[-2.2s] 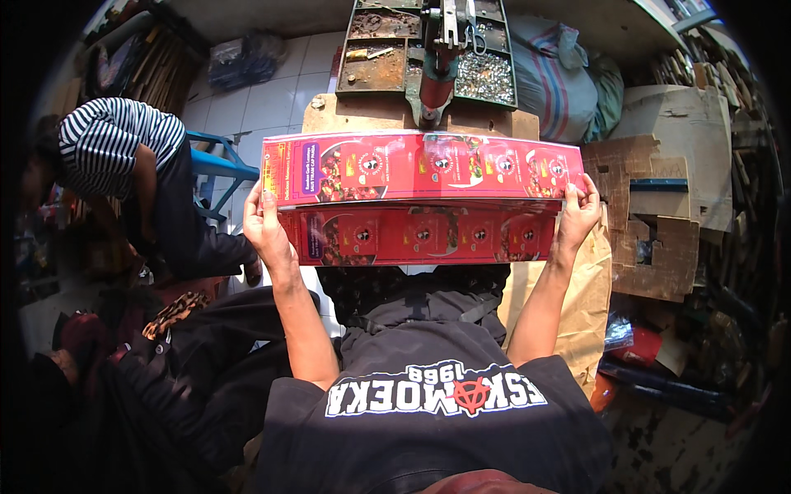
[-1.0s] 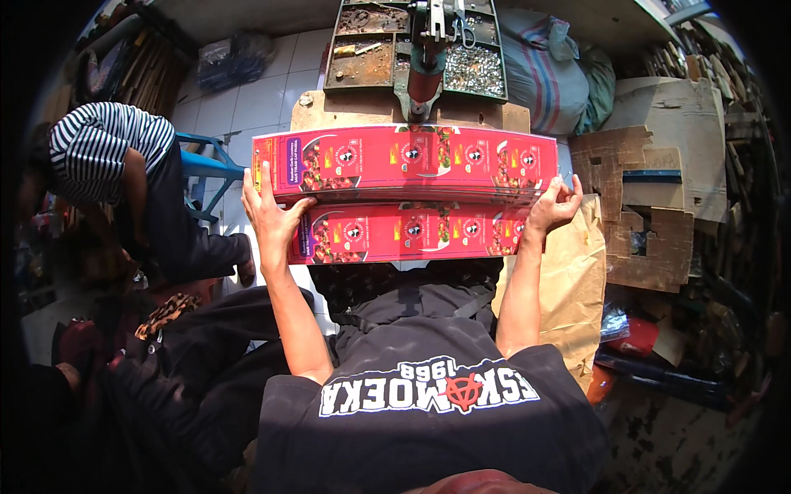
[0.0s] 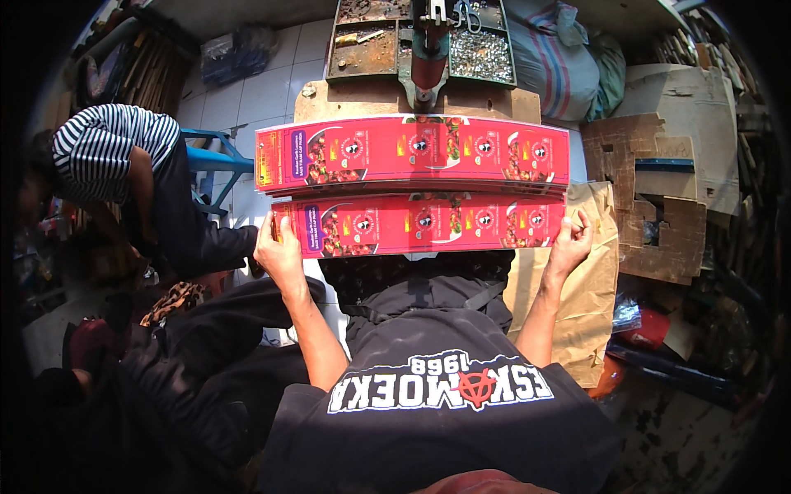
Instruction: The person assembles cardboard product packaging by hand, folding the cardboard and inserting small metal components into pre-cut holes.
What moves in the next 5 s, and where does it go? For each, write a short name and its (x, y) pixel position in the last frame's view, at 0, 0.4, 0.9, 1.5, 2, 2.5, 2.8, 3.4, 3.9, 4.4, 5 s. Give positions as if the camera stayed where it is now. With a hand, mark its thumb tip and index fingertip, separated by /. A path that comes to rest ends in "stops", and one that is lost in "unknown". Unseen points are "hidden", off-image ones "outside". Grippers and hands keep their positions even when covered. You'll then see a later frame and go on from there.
red printed cardboard strip: (418, 224) (421, 233) (434, 235) (445, 224) (458, 222) (459, 225) (454, 230) (473, 227) (475, 223) (459, 247) (446, 262)
stack of red printed cardboard strips: hidden hidden (383, 260) (383, 260) (383, 260) (383, 260) (383, 260) (406, 241) (409, 228) (355, 225) (355, 225)
small metal hook: hidden hidden hidden hidden hidden (532, 211) (519, 229) (518, 242) (524, 239) (517, 231) (458, 205)
left hand: (283, 220)/(269, 213) (281, 224)/(268, 218) (265, 228)/(260, 216) (310, 219)/(285, 182) (354, 202)/(349, 174) (353, 201)/(351, 172) (358, 201)/(358, 170) (384, 223)/(375, 204) (394, 210)/(370, 202) (387, 209)/(394, 186) (429, 238)/(417, 180)
right hand: (566, 218)/(579, 211) (573, 224)/(584, 217) (605, 245)/(616, 236) (612, 250)/(618, 249) (604, 230)/(617, 219) (532, 225)/(539, 196) (523, 243)/(524, 212) (520, 252)/(524, 220) (524, 247)/(530, 213) (517, 251)/(520, 218) (455, 208)/(465, 183)

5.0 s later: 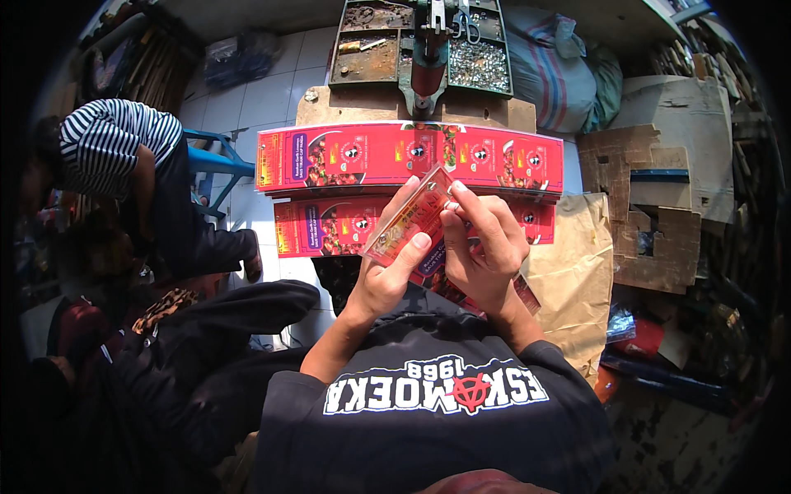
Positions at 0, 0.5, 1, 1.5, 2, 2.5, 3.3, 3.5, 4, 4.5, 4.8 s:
red printed cardboard strip: (439, 261) (433, 254) (428, 247) (424, 246) (419, 246) (422, 249) (418, 247) (417, 246) (414, 251) (408, 251) (406, 250)
small metal hook: (451, 206) (453, 203) (450, 194) (443, 209) (439, 209) (435, 209) (431, 212) (431, 212) (428, 214) (437, 211) (442, 210)
left hand: (423, 239)/(412, 183) (415, 240)/(414, 190) (418, 247)/(410, 182) (411, 249)/(403, 188) (409, 256)/(401, 195) (411, 259)/(402, 195) (410, 261)/(403, 200) (409, 261)/(402, 199) (398, 253)/(395, 193) stops
right hand: (448, 209)/(458, 184) (450, 209)/(459, 181) (449, 205)/(460, 178) (439, 213)/(447, 190) (441, 226)/(434, 201) (441, 219)/(444, 201) (440, 234)/(427, 214) (438, 232)/(422, 212) (429, 215)/(435, 197) (427, 223)/(420, 205) (423, 225)/(412, 208)

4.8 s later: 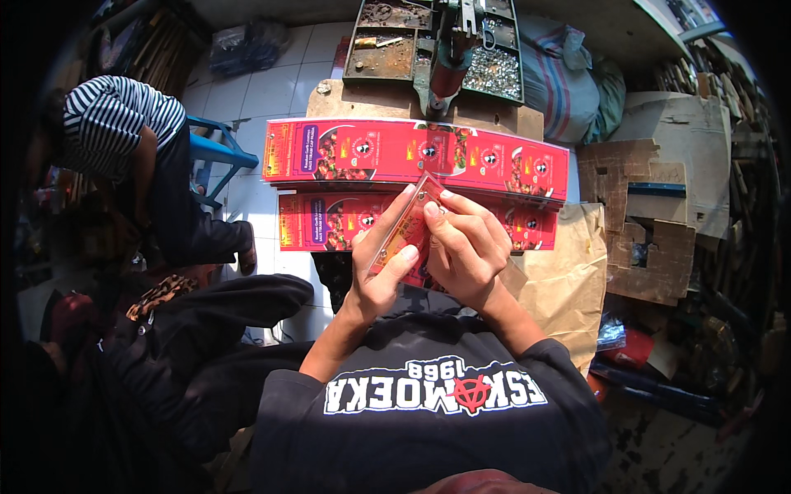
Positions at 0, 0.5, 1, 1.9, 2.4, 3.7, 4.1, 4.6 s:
red printed cardboard strip: (420, 247) (445, 252) (486, 232) (522, 274) (530, 273) (489, 244) (469, 263) (459, 263)
small metal hook: (459, 210) (465, 208) (513, 189) (516, 230) (522, 226) (526, 203) (516, 211) hidden
left hand: (409, 253)/(408, 191) (405, 248)/(429, 212) (429, 239)/(433, 228) (495, 247)/(501, 215) (499, 239)/(509, 223) (450, 256)/(454, 251) (394, 280)/(454, 214) (438, 249)/(422, 183)
right hand: (437, 224)/(431, 205) (461, 217)/(470, 191) (512, 199)/(519, 174) (531, 231)/(510, 205) (534, 229)/(517, 200) (528, 211)/(535, 179) (506, 222)/(519, 196) (482, 219)/(487, 186)

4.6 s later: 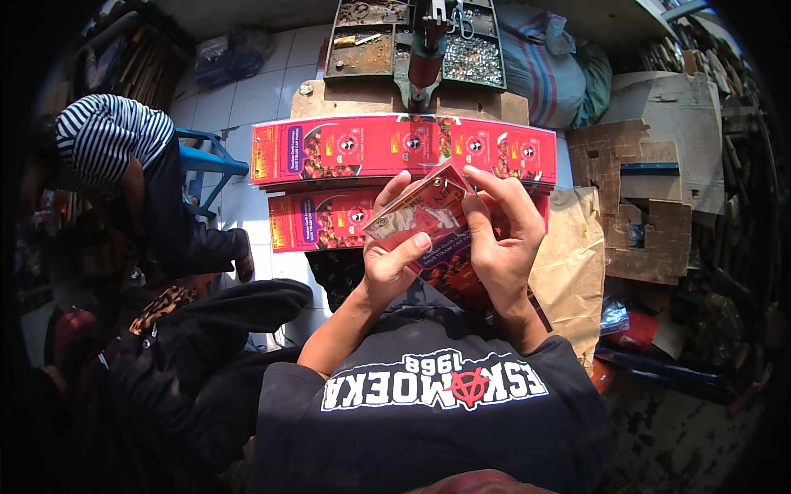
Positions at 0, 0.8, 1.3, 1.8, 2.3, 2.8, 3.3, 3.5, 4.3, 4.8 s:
red printed cardboard strip: (447, 249) (444, 243) (455, 238) (450, 224) (466, 201) (463, 193) (463, 195) stops
left hand: (425, 238)/(405, 172) (420, 218)/(415, 172) (414, 210)/(410, 192) (419, 208)/(419, 186) (424, 213)/(417, 175) (421, 218)/(410, 176) (418, 220)/(407, 183) (415, 220)/(404, 182) (409, 223)/(399, 186) (408, 221)/(402, 186)
right hand: (468, 204)/(469, 170) (460, 181)/(457, 155) (475, 170)/(478, 147) (462, 200)/(467, 175) (443, 213)/(445, 193) (433, 221)/(434, 199) (432, 218)/(435, 197) (429, 219)/(432, 200) (425, 225)/(429, 206) (418, 227)/(419, 211)

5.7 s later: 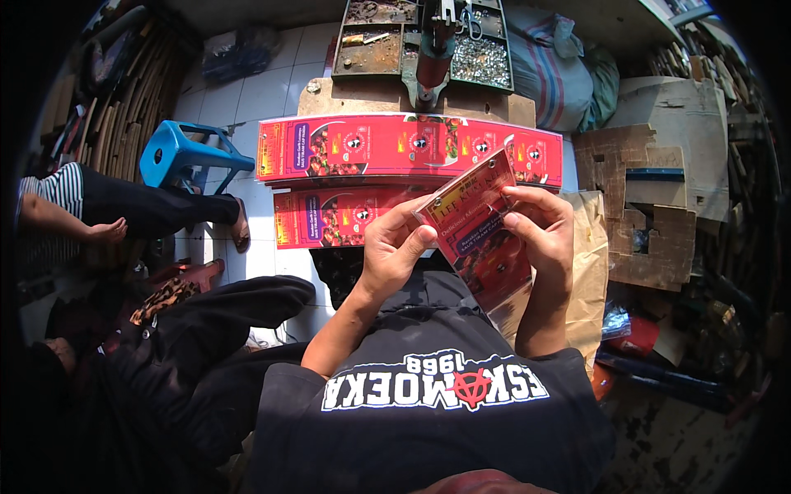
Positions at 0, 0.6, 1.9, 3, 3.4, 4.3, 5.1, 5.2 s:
red printed cardboard strip: (488, 245) (476, 251) (466, 254) (473, 246) (459, 252) (448, 255) stops
left hand: (428, 233)/(436, 196) (421, 217)/(416, 193) (397, 216)/(384, 176) (429, 210)/(431, 177) (427, 227)/(434, 174) (436, 244)/(433, 186) (428, 248)/(425, 188) (428, 250)/(425, 189)
right hand: (507, 219)/(505, 191) (495, 211)/(485, 184) (484, 216)/(474, 189) (494, 222)/(495, 190) (488, 215)/(494, 190) (474, 216)/(468, 197) (474, 221)/(469, 204) (474, 222)/(465, 206)

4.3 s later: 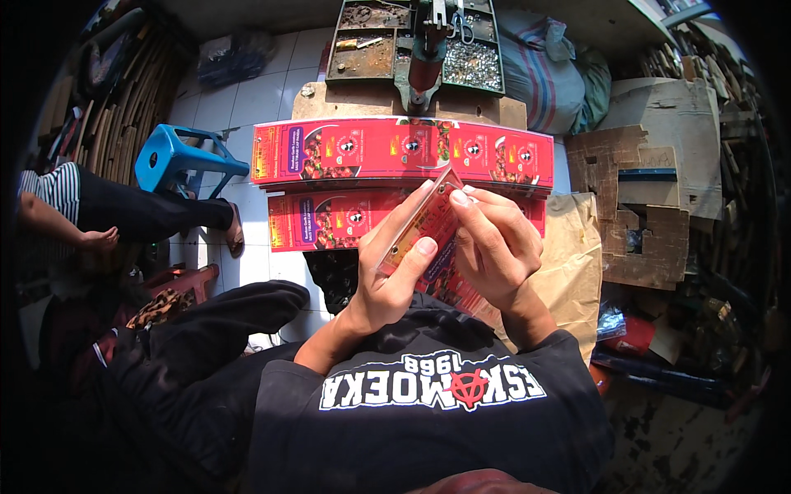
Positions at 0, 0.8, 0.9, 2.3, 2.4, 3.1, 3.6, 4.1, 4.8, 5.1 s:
red printed cardboard strip: (440, 253) (437, 257) (436, 257) (434, 260) (435, 260) (448, 260) (480, 236) (481, 237) (467, 240) (466, 238)
small metal hook: (470, 199) (467, 204) (467, 205) (461, 208) (459, 207) (454, 241) (485, 199) (488, 196) hidden hidden
left hand: (429, 243)/(424, 186) (420, 247)/(417, 188) (420, 249)/(417, 190) (421, 250)/(419, 190) (421, 250)/(419, 189) (409, 233)/(412, 179) (383, 200)/(368, 186) (380, 196)/(390, 190) (405, 202)/(404, 178) (398, 195)/(399, 185)
right hand: (466, 216)/(459, 195) (466, 220)/(460, 203) (465, 221)/(456, 205) (458, 220)/(447, 209) (456, 220)/(445, 209) (470, 245)/(459, 226) (496, 208)/(494, 181) (496, 204)/(496, 178) (483, 211)/(482, 184) (480, 210)/(479, 184)

